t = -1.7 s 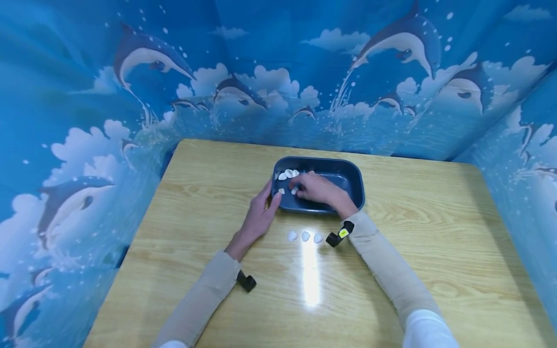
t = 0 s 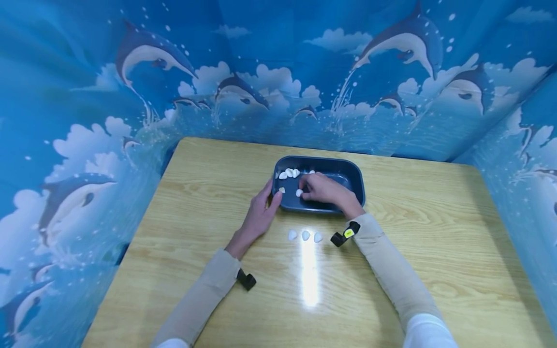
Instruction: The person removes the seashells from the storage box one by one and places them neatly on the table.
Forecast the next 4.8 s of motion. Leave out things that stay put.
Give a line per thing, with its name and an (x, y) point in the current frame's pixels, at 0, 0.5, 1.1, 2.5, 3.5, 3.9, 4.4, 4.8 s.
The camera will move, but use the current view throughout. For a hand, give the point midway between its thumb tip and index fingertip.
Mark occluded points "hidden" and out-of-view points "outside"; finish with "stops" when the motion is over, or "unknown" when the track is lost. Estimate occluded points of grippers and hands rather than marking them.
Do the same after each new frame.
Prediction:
white seashell: (298, 193) (302, 194) (313, 193) (332, 229) (330, 239) stops
right hand: (298, 193) (302, 194) (313, 194) (333, 232) (331, 240) (331, 240) (328, 233) (323, 220)

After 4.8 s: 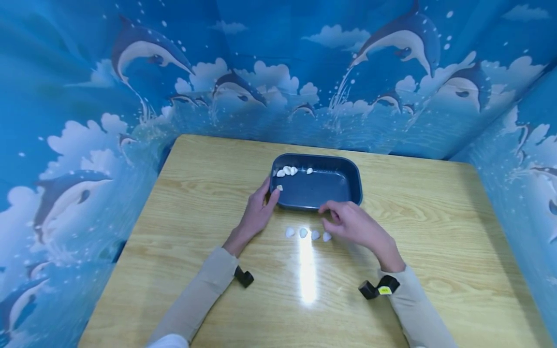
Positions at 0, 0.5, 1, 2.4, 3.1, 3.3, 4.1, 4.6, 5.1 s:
white seashell: (293, 171) (293, 171) (293, 171) (294, 171) (294, 173) (295, 174) (299, 180) (300, 182) (302, 188)
right hand: (320, 218) (316, 196) (306, 185) (293, 173) (292, 174) (295, 178) (302, 182) (299, 182) (300, 189)

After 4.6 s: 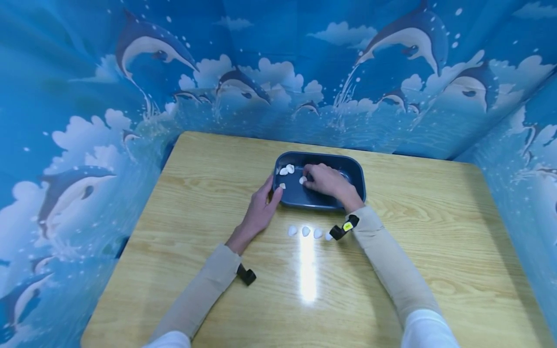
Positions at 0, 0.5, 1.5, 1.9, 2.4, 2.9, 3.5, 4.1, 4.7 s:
white seashell: (303, 181) (305, 187) (309, 187) (304, 196) (302, 208) (298, 230) (293, 246) stops
right hand: (302, 180) (303, 187) (309, 189) (305, 199) (302, 211) (299, 232) (291, 248) (290, 250) (296, 235)

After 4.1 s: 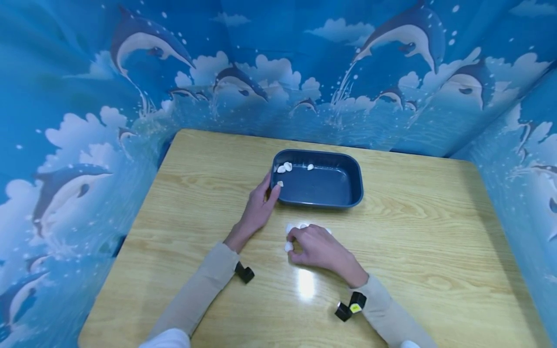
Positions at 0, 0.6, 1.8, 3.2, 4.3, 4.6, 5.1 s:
white seashell: (288, 166) (288, 166) (288, 166) (288, 168) (293, 171) (294, 175) (298, 178)
right hand: (288, 248) (294, 233) (295, 177) (289, 171) (294, 176) (294, 179) (302, 180)

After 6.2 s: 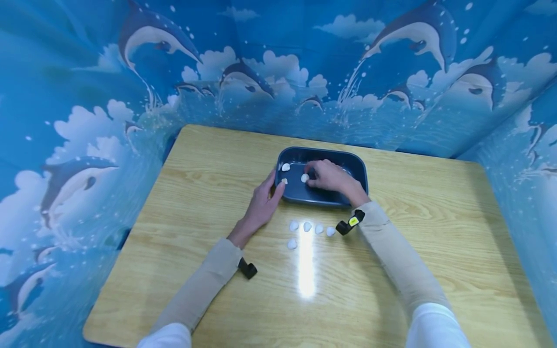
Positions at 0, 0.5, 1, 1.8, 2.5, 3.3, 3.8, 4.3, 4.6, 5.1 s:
white seashell: (305, 178) (305, 183) (307, 184) (315, 183) (317, 200) (307, 235) (306, 242) stops
right hand: (304, 178) (304, 183) (306, 184) (316, 184) (318, 202) (307, 237) (307, 245) (307, 245) (306, 239) (312, 216)

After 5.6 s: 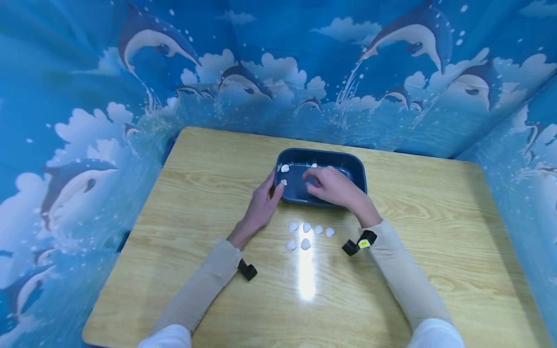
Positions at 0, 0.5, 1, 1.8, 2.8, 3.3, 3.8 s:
white seashell: (285, 168) (285, 168) (285, 168) (288, 172) (296, 177) stops
right hand: (303, 183) (292, 175) (287, 169) (287, 171) (302, 179) (295, 178) (297, 181)

